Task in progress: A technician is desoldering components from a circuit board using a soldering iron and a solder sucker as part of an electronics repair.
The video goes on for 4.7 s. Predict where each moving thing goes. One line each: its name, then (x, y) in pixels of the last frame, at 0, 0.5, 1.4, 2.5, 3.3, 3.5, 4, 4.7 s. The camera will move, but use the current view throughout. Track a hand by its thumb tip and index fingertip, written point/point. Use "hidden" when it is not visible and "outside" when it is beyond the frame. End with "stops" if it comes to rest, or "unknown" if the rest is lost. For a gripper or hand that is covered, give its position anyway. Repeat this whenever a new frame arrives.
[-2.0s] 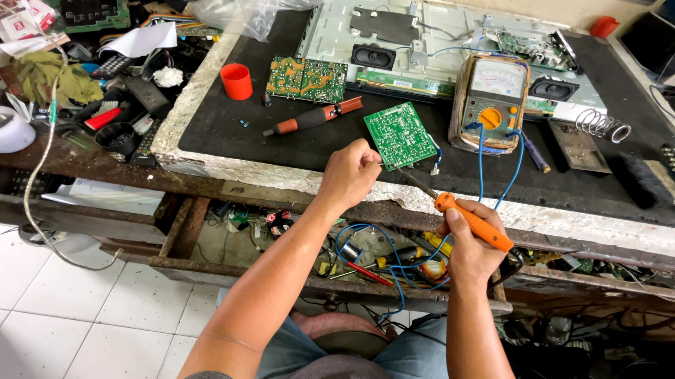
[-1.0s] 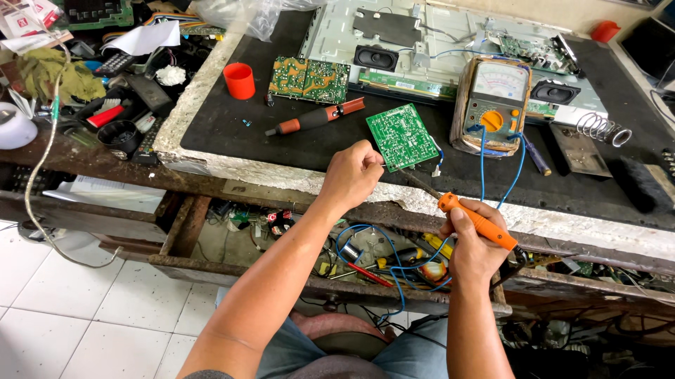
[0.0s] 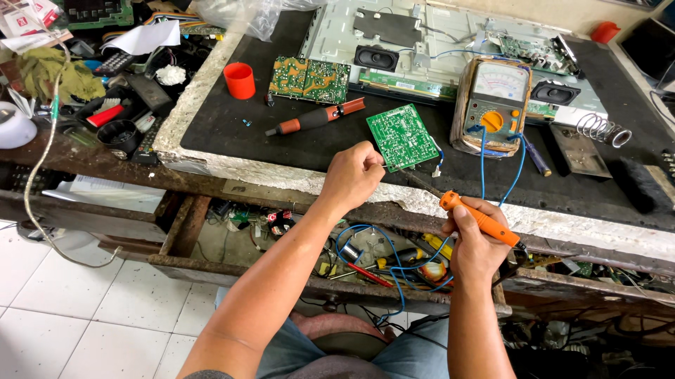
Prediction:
green circuit board: (402, 138) (402, 138) (402, 137) (402, 136) (402, 136) (401, 137) (406, 136) (411, 124)
orange-handled soldering iron: (461, 210) (461, 209) (464, 213) (461, 211) (461, 211) (462, 212) (474, 137) (449, 135)
left hand: (379, 171)/(374, 175) (378, 170)/(374, 174) (383, 172)/(381, 173) (383, 173)/(380, 174) (385, 174)/(379, 176) (385, 174)/(380, 173) (400, 253)/(401, 240) (396, 146)/(392, 138)
right hand: (458, 208)/(466, 201) (458, 207)/(466, 200) (460, 213)/(468, 206) (457, 212)/(467, 205) (458, 211)/(467, 205) (460, 213)/(468, 206) (450, 158)/(458, 139) (425, 160)/(436, 134)

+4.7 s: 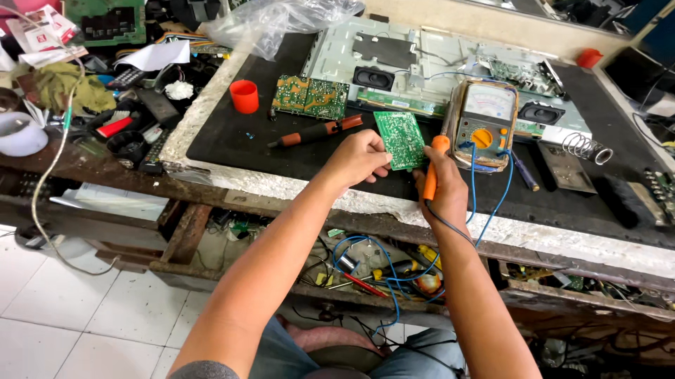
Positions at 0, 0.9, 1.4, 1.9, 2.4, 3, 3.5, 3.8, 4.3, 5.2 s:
green circuit board: (401, 140) (403, 152) (401, 151) (401, 151) (402, 152) (403, 154) (403, 154) (403, 153) (404, 153) (411, 159)
orange-handled soldering iron: (438, 151) (422, 246) (419, 243) (419, 243) (418, 243) (417, 243) (419, 245) (419, 245) (421, 245) (454, 203)
left hand: (387, 160)/(384, 153) (377, 171)/(374, 167) (377, 171)/(374, 168) (378, 170)/(374, 167) (372, 171)/(369, 167) (373, 172)/(369, 169) (375, 172)/(370, 169) (374, 171)/(369, 169) (376, 171)/(370, 168) (378, 173)/(377, 166)
right hand: (415, 174)/(425, 150) (424, 264)/(433, 247) (419, 259)/(427, 243) (421, 259)/(429, 242) (419, 257)/(426, 242) (418, 259)/(426, 243) (420, 259)/(428, 246) (420, 260)/(427, 245) (423, 260)/(431, 247) (459, 218)/(464, 201)

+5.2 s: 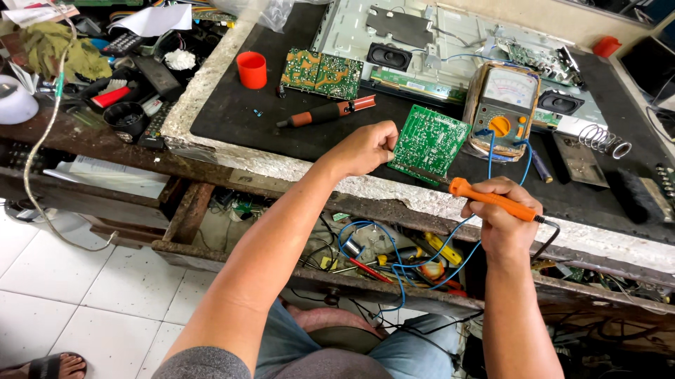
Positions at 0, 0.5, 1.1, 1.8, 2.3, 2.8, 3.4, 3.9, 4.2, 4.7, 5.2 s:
green circuit board: (428, 144) (429, 147) (429, 146) (430, 143) (434, 138) (454, 125) (458, 120) (454, 123) (436, 132) (428, 142) (408, 144)
orange-handled soldering iron: (469, 192) (469, 193) (475, 196) (489, 155) (495, 150) (496, 134) (499, 133) (494, 135) (463, 139) (531, 173) (480, 178)
left hand: (391, 157)/(391, 149) (391, 159)/(392, 150) (391, 158)/(391, 149) (425, 157)/(429, 158) (437, 157)/(436, 149) (456, 136)/(452, 135) (462, 139)/(465, 135) (462, 139)/(461, 139) (438, 152)/(434, 133) (404, 123)/(408, 111) (397, 129)/(398, 111)
right hand: (474, 206)/(479, 189) (473, 208)/(478, 192) (479, 213)/(487, 196) (453, 178)/(481, 162) (462, 169)/(489, 156) (467, 152)/(492, 137) (470, 151)/(496, 138) (468, 150)/(491, 139) (443, 158)/(462, 144) (573, 222)/(552, 172) (494, 193)/(497, 182)

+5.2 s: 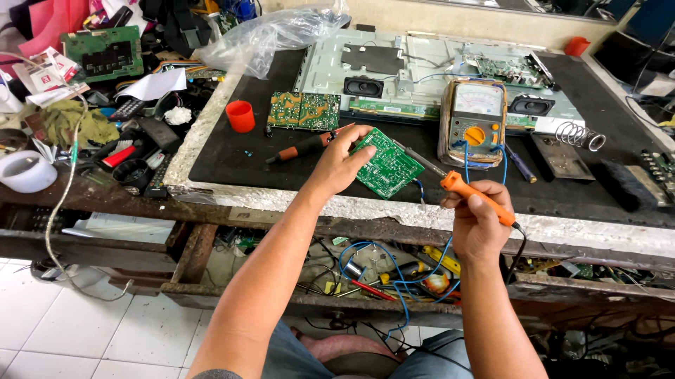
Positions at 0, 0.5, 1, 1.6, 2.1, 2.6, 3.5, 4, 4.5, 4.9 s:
orange-handled soldering iron: (460, 187) (455, 167) (445, 164) (429, 169) (422, 177) (418, 178) (421, 179) (423, 178) (423, 176) (427, 173)
left hand: (373, 153)/(373, 135) (359, 150)/(356, 134) stops
right hand: (475, 200)/(477, 189) (465, 185)/(471, 168) (454, 179)/(460, 162) (439, 182)/(444, 170) (430, 191)/(437, 179) (423, 193)/(432, 182) (428, 194)/(436, 182) (429, 192)/(439, 181) (430, 191)/(439, 180) (435, 187)/(444, 175)

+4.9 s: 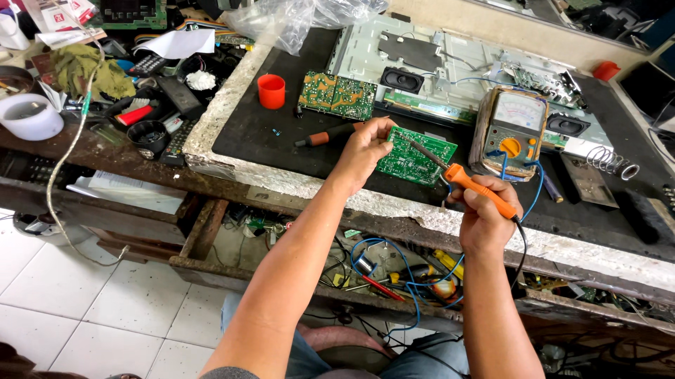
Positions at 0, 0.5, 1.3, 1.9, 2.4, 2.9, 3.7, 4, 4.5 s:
orange-handled soldering iron: (461, 179) (459, 178) (508, 184) (483, 136) (488, 183) (474, 202) (467, 201) stops
right hand: (468, 194)/(478, 184) (463, 196)/(474, 186) (499, 207)/(513, 187) (478, 159)/(467, 146) (464, 203)/(478, 187) (448, 220)/(466, 206) (445, 221)/(458, 205) stops

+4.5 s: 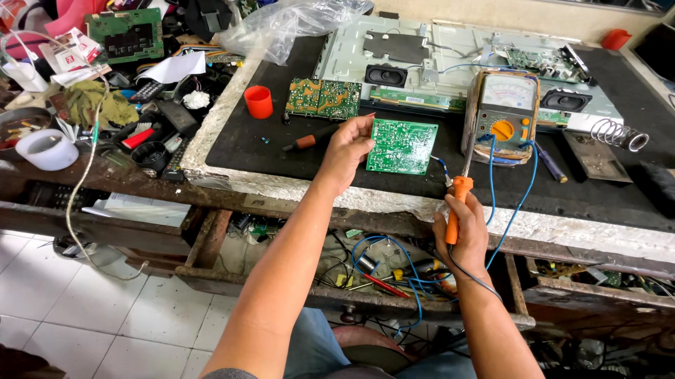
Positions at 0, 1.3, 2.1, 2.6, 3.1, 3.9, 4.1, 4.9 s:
orange-handled soldering iron: (460, 192) (461, 192) (461, 192) (473, 190) (536, 188) (483, 160) (480, 159) (477, 157)
left hand: (372, 141)/(375, 122) (373, 143)/(377, 123) (375, 156)/(381, 119) (381, 139)/(399, 96) (401, 127)/(407, 119) (390, 104)/(402, 108) stops
right hand: (439, 214)/(450, 198) (440, 215)/(450, 197) (441, 215)/(451, 196) (446, 215)/(463, 194) (564, 224)/(549, 190) (498, 171)/(497, 156) (495, 169)/(493, 154) (492, 167)/(491, 153)

